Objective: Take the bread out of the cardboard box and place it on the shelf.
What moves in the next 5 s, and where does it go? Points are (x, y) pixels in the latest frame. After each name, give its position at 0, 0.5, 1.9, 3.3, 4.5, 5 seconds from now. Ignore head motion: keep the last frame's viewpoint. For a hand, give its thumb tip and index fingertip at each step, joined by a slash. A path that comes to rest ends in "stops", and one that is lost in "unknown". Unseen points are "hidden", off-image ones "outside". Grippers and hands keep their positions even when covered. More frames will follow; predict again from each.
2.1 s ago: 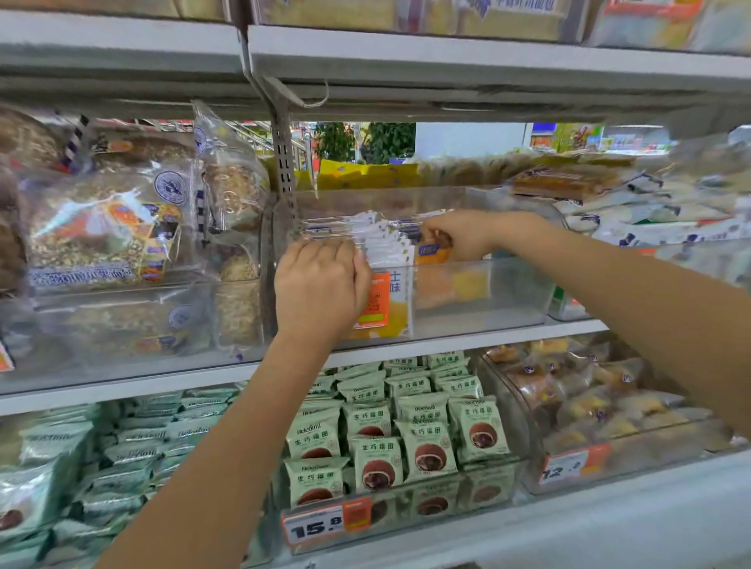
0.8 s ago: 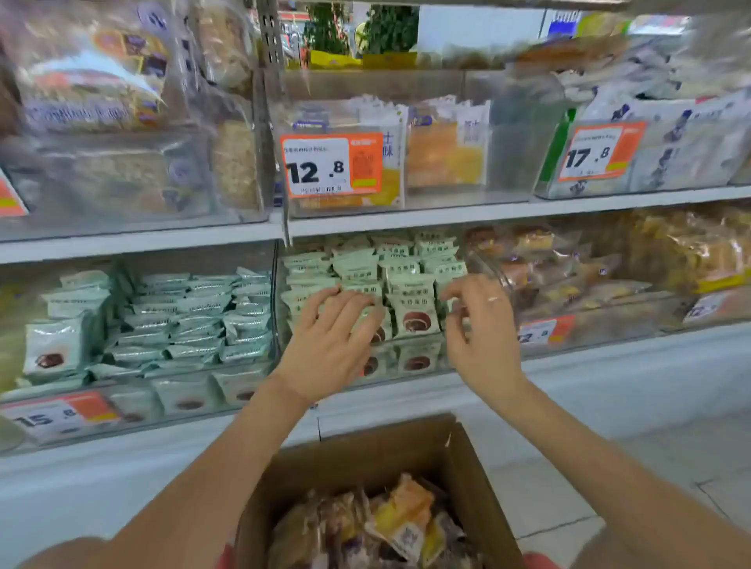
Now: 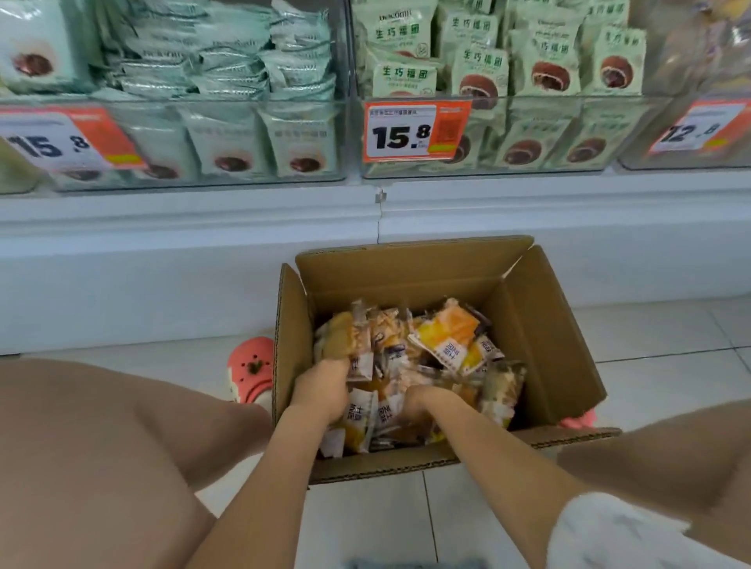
orange toast bread packet: (411, 393) (417, 372) outside hidden hidden hidden
orange toast bread packet: hidden hidden hidden (393, 367) (393, 328) (417, 324)
left hand: (337, 373)/(346, 373) (385, 362)/(373, 382) outside (346, 352)/(354, 349) (369, 284)/(375, 293) (380, 293)/(388, 307)
right hand: (397, 413)/(406, 397) (432, 368)/(432, 384) outside (383, 398)/(394, 395) (421, 375)/(424, 348) (443, 360)/(432, 348)

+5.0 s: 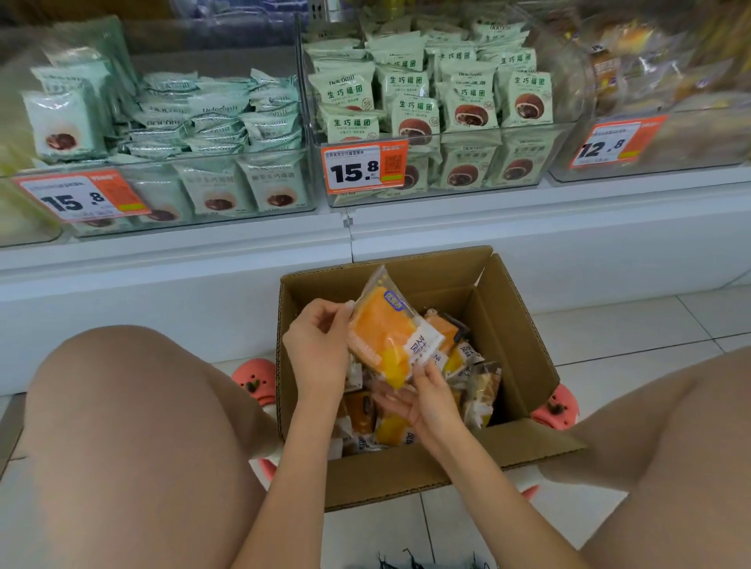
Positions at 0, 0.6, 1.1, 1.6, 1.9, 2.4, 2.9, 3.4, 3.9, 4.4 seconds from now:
orange toast bread packet: (387, 328) (404, 315) (419, 208) outside outside outside outside stops
orange toast bread packet: (336, 344) (336, 344) (336, 344) (336, 344) (336, 344) (336, 344) (336, 344) (334, 356) (342, 343) (350, 318)
left hand: (347, 300)/(353, 312) (369, 289)/(368, 295) (377, 134)/(376, 139) outside outside outside (397, 183)/(405, 168) (326, 386)/(327, 370) (364, 381)/(329, 343) (359, 314)/(372, 310)
right hand: (413, 359)/(403, 350) (418, 344)/(400, 349) (433, 209)/(422, 178) outside outside outside (490, 140)/(497, 137) (356, 371)/(372, 379) (352, 331)/(347, 338) (415, 298)/(403, 307)

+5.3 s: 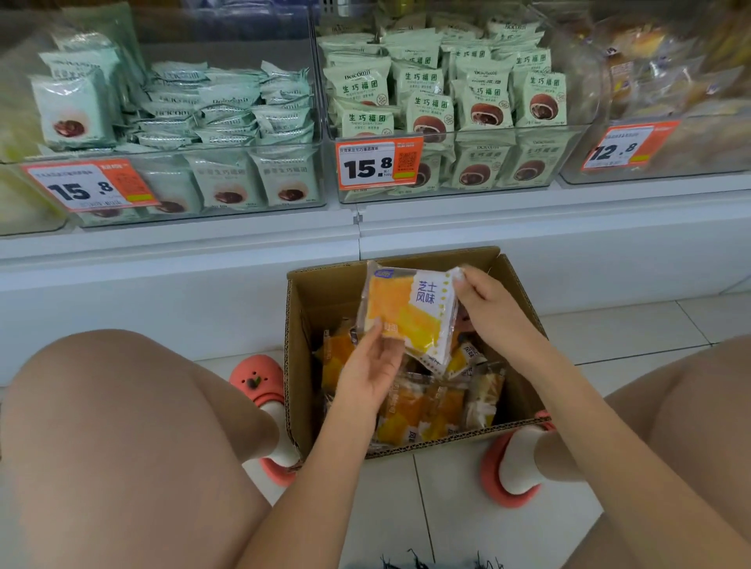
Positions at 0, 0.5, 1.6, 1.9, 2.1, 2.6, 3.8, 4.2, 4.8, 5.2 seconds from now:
orange toast bread packet: (410, 312) (448, 197) outside outside stops
orange toast bread packet: (482, 397) (482, 397) hidden hidden hidden hidden (480, 405) (482, 400) (472, 330) (488, 320)
left hand: (387, 323)/(390, 318) (428, 189)/(423, 143) outside outside outside outside (378, 358)/(382, 327) (374, 364)/(376, 342) (461, 398)/(441, 331) (451, 305)/(454, 303)
right hand: (453, 275)/(443, 294) (444, 197)/(438, 172) outside outside outside outside (455, 393)/(459, 374) (491, 384)/(480, 367) (475, 321)/(451, 321) (499, 264)/(486, 247)

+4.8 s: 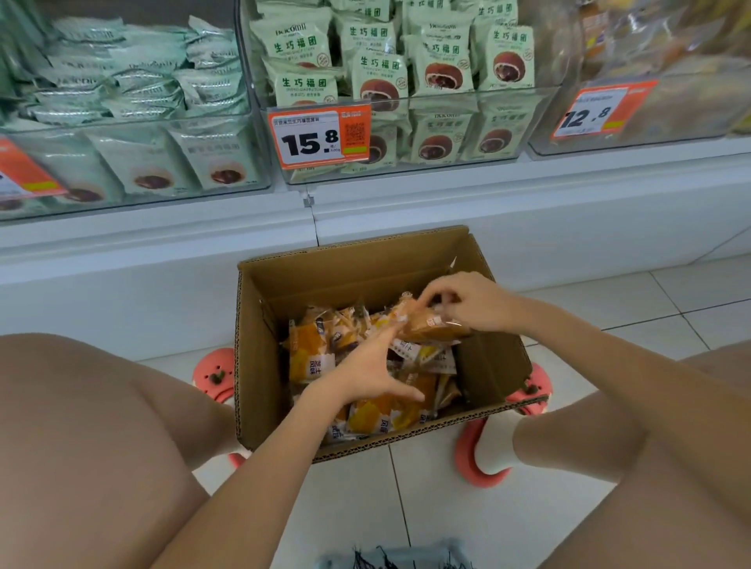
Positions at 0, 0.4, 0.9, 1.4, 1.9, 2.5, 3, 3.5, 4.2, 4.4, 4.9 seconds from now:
orange toast bread packet: (432, 323) (443, 312) (396, 284) (405, 286) (403, 251) outside outside outside outside hidden hidden
left hand: (427, 390)/(407, 319) (411, 295)/(418, 291) (323, 251)/(358, 261) (315, 238)/(381, 255) (411, 256)/(416, 257) outside outside outside outside outside (382, 309)/(388, 298)
right hand: (440, 308)/(415, 309) (463, 247)/(449, 230) (444, 237)/(423, 258) (457, 230)/(445, 257) (456, 217)/(427, 239) outside outside outside outside outside (430, 300)/(430, 280)

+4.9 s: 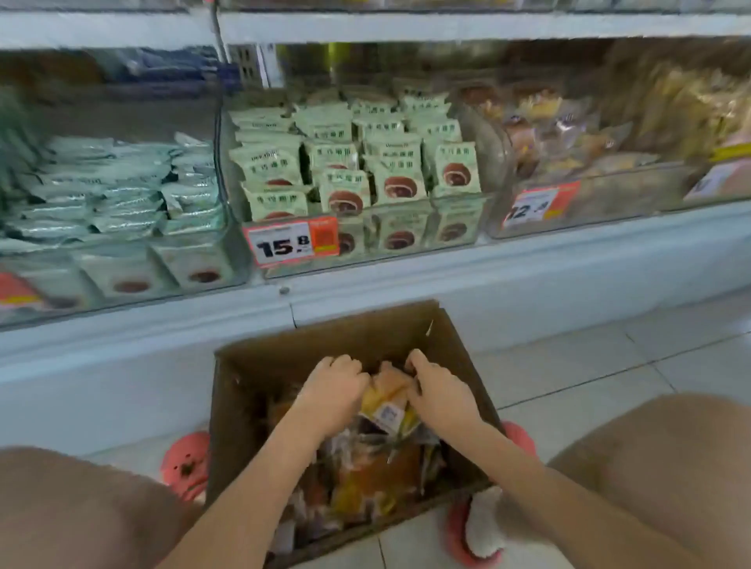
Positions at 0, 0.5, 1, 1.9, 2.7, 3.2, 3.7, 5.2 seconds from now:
orange toast bread packet: (358, 475) (358, 475) (385, 434) outside outside outside outside outside
left hand: (358, 390)/(364, 378) (340, 439)/(344, 423) (387, 457)/(380, 433) outside outside outside outside outside
right hand: (404, 378)/(404, 357) (390, 438)/(380, 442) (355, 364)/(356, 364) outside outside outside outside outside

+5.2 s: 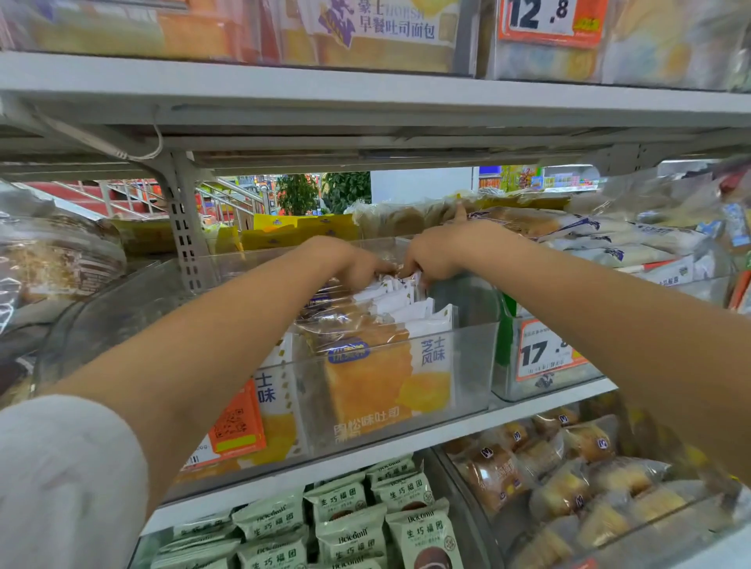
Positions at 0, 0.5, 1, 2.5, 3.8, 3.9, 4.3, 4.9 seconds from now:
orange toast bread packet: hidden hidden outside outside (466, 230) (449, 201) (450, 303) (449, 321)
left hand: (358, 279)/(396, 267) (381, 276)/(412, 286) outside outside (324, 288)/(323, 264) (361, 329)/(358, 281) (365, 340)/(365, 315) (369, 338)/(366, 310)
right hand: (423, 277)/(399, 273) (476, 264)/(423, 260) outside outside (450, 244)/(476, 204) (439, 218)/(477, 192) (434, 299)/(446, 273) (421, 315)/(437, 314)

